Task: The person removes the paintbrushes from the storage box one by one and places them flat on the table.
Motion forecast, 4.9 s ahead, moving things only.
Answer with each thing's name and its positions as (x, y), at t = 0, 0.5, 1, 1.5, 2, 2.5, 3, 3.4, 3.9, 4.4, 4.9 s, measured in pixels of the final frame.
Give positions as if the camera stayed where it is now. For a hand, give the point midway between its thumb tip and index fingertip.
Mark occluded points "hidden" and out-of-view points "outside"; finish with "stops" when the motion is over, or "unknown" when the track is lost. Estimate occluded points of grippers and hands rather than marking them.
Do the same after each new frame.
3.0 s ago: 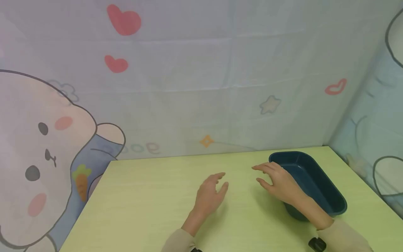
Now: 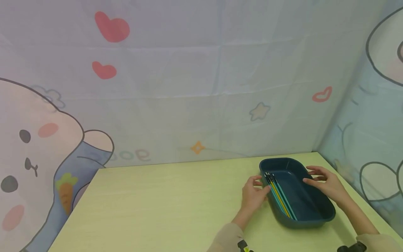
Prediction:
dark blue storage box: (297, 193) (297, 193) (297, 193) (297, 192) (296, 192) (296, 192) (293, 193) (289, 194) (282, 196) (276, 196) (269, 197)
left hand: (261, 178) (260, 175) (260, 175) (260, 175) (260, 175) (260, 175) (257, 176) (253, 177) (248, 178) (243, 178) (236, 179)
right hand: (299, 170) (300, 170) (300, 168) (301, 171) (301, 171) (300, 171) (297, 172) (294, 173) (288, 174) (283, 174) (276, 174)

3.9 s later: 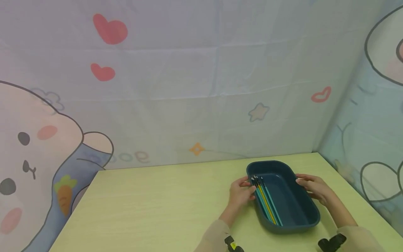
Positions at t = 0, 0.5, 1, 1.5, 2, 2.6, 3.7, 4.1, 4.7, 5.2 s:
dark blue storage box: (283, 197) (277, 197) (270, 198) (265, 198) (261, 198) (256, 198) stops
left hand: (248, 179) (243, 179) (236, 180) (231, 180) (228, 180) (224, 181) (224, 173) (234, 172) (239, 180) (238, 182)
right hand: (289, 174) (283, 175) (277, 175) (272, 176) (269, 176) (265, 176) stops

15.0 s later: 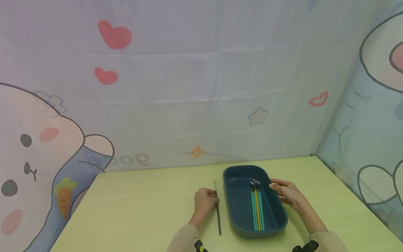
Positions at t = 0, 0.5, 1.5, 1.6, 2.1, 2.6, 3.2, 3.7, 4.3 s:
left hand: (214, 191) (214, 191) (212, 187) (213, 185) (216, 183) (222, 178) (229, 176) (235, 175) (243, 177)

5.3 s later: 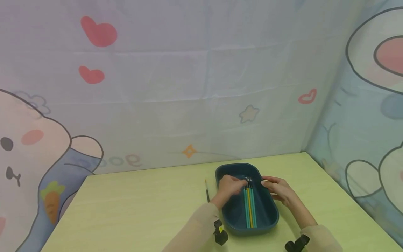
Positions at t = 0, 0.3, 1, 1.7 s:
left hand: (240, 178) (241, 180) (241, 184) (241, 187)

